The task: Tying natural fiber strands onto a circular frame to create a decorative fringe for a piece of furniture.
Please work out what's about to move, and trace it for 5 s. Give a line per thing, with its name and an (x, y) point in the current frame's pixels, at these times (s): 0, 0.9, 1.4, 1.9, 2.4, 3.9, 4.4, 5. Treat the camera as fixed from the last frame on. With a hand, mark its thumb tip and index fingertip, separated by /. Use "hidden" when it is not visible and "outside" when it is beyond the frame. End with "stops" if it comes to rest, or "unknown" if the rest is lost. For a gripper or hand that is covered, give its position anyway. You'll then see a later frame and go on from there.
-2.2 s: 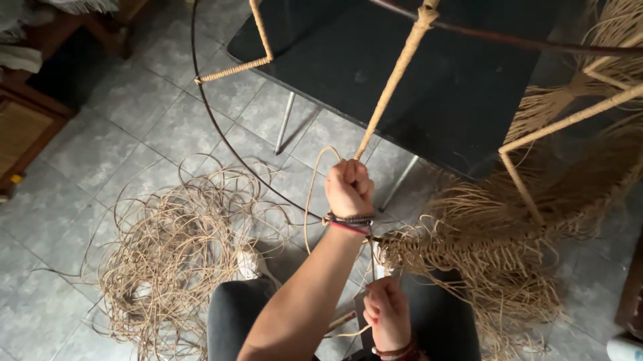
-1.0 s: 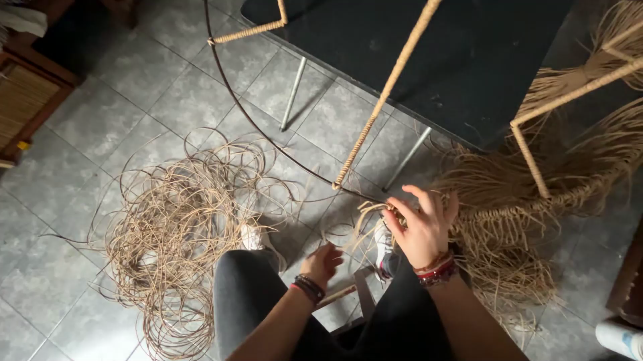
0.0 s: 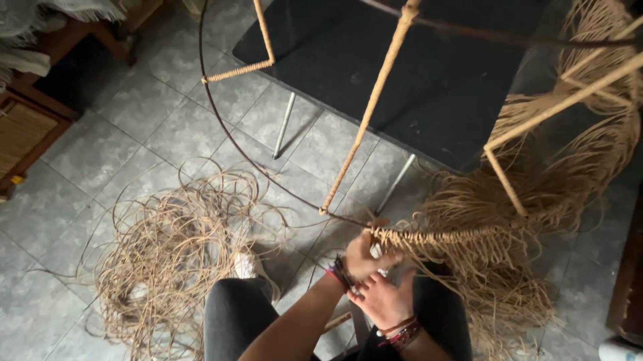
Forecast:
tan fiber strand: hidden hidden hidden (255, 257) (244, 243) (281, 290) (263, 274) (303, 261)
left hand: (400, 254)/(391, 227) (387, 267)/(388, 265) (301, 265)/(297, 255) (249, 257)/(249, 257) (270, 268)/(277, 271) (228, 273)/(239, 262) (338, 299)/(340, 279) (365, 309)/(362, 311)
right hand: (415, 264)/(367, 264) (446, 319)/(461, 327) (309, 293)/(299, 267) (265, 254)/(259, 250) (245, 245)/(247, 247) (313, 294)/(323, 304) (303, 280)/(308, 292) (325, 274)/(310, 284)

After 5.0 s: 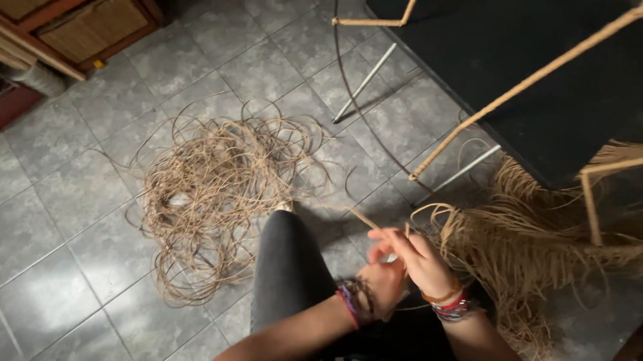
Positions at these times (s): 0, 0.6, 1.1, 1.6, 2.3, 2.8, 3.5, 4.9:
circular wire frame with fiber fringe: (460, 127) (460, 127) (424, 130) (429, 139) (442, 146) (436, 138) (441, 134) (463, 136)
tan fiber strand: (362, 217) (358, 199) (362, 93) (385, 105) (395, 126) (392, 118) (396, 110) (408, 119)
left hand: (398, 280)/(395, 281) (382, 207)/(400, 225) (413, 161)/(407, 148) (425, 164)/(408, 172) (443, 180)/(430, 182) (438, 173)/(424, 178) (446, 166)/(434, 168) (460, 168)/(451, 171)
right hand: (395, 230)/(372, 236) (480, 275)/(463, 269) (554, 252)/(542, 263) (542, 254)/(552, 265) (566, 249)/(579, 256) (563, 236)/(575, 242) (565, 229)/(580, 232) (592, 225)/(607, 232)

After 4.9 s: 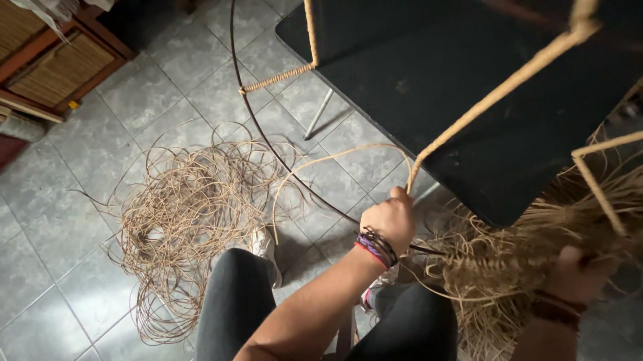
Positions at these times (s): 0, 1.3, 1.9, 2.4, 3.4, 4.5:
tan fiber strand: (347, 152) (376, 242) (363, 189) (369, 220) (374, 270) (394, 302)
left hand: (406, 204)/(399, 207) (317, 226)/(321, 220) (232, 132)/(171, 115) (371, 272)/(378, 284) (221, 137)/(92, 120) (396, 316)/(413, 317)
right hand: (578, 250)/(597, 257) (396, 266)/(375, 256) (395, 265)/(379, 252) (391, 277)/(372, 269) (385, 282)/(369, 297) (382, 322)/(369, 344)

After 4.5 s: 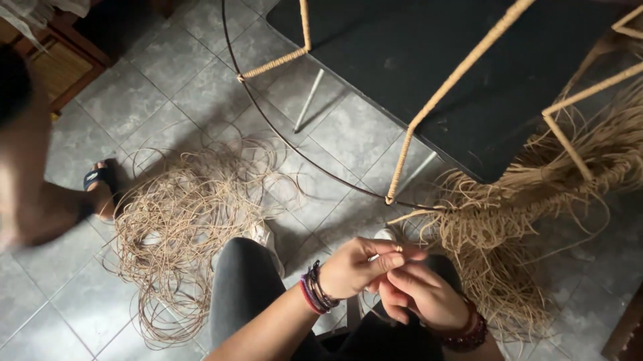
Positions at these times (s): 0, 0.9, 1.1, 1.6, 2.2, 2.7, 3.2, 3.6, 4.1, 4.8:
tan fiber strand: (399, 251) (359, 257) (305, 267) (310, 300) (297, 290) (311, 290) (406, 261) (401, 236) (373, 198) (335, 156)
left hand: (403, 259)/(418, 260) (430, 296)/(436, 245) (372, 287)/(366, 295) (431, 315)/(421, 290) (409, 298)/(400, 296) (431, 301)/(427, 270) (369, 252)/(369, 242) (380, 250)/(376, 220) (419, 231)/(418, 235) (394, 216)/(394, 194)
right hand: (389, 271)/(379, 294) (428, 286)/(420, 283) (464, 299)/(466, 299) (451, 306)/(445, 301) (450, 301)/(449, 295) (440, 295)/(435, 289) (466, 291)/(471, 305) (466, 267)/(463, 263) (462, 207)/(460, 200) (414, 203)/(415, 194)

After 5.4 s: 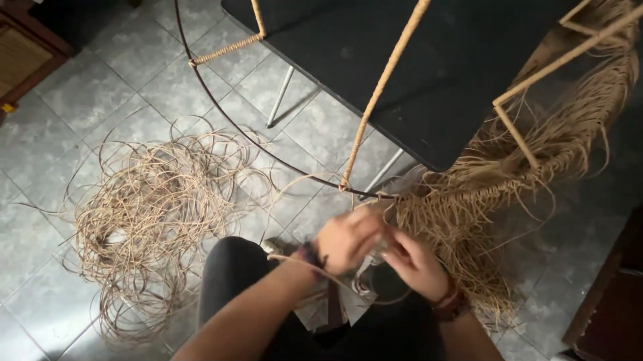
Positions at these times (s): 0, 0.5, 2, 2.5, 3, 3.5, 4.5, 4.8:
tan fiber strand: (301, 180) (301, 183) (373, 252) (377, 255) (355, 272) (367, 264) (355, 223) (360, 216)
left hand: (381, 238)/(383, 234) (382, 229)/(376, 219) (382, 305)/(380, 307) (400, 243)/(397, 251) (394, 257)/(392, 258) (380, 272)/(377, 270) (385, 182)/(375, 182) (379, 165)/(368, 170)
right hand: (385, 249)/(383, 229) (388, 226)/(391, 219) (386, 227)/(384, 224) (384, 230)/(378, 222) (387, 233)/(380, 226) (386, 235)/(378, 227) (386, 227)/(380, 231) (377, 242)/(374, 251)

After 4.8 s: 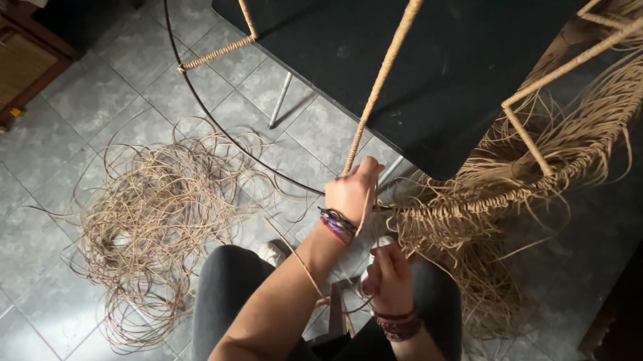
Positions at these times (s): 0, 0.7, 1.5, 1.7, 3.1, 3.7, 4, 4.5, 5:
tan fiber strand: (362, 221) (367, 216) (368, 221) (364, 206) hidden hidden hidden hidden hidden
left hand: (381, 168)/(370, 173) (384, 161)/(372, 164) (359, 250)/(370, 245) (344, 224)/(355, 209) (359, 255)/(352, 230) (397, 202)/(404, 217) (394, 218)/(420, 220) (330, 252)/(328, 236) (230, 216)/(233, 211)
right hand: (379, 248)/(376, 257) (377, 248)/(375, 257) (377, 211)/(377, 196) (381, 205)/(386, 200) (431, 233)/(401, 208) (612, 330)/(606, 293) (538, 299)/(535, 290) (337, 267)/(334, 257) (238, 208)/(241, 200)

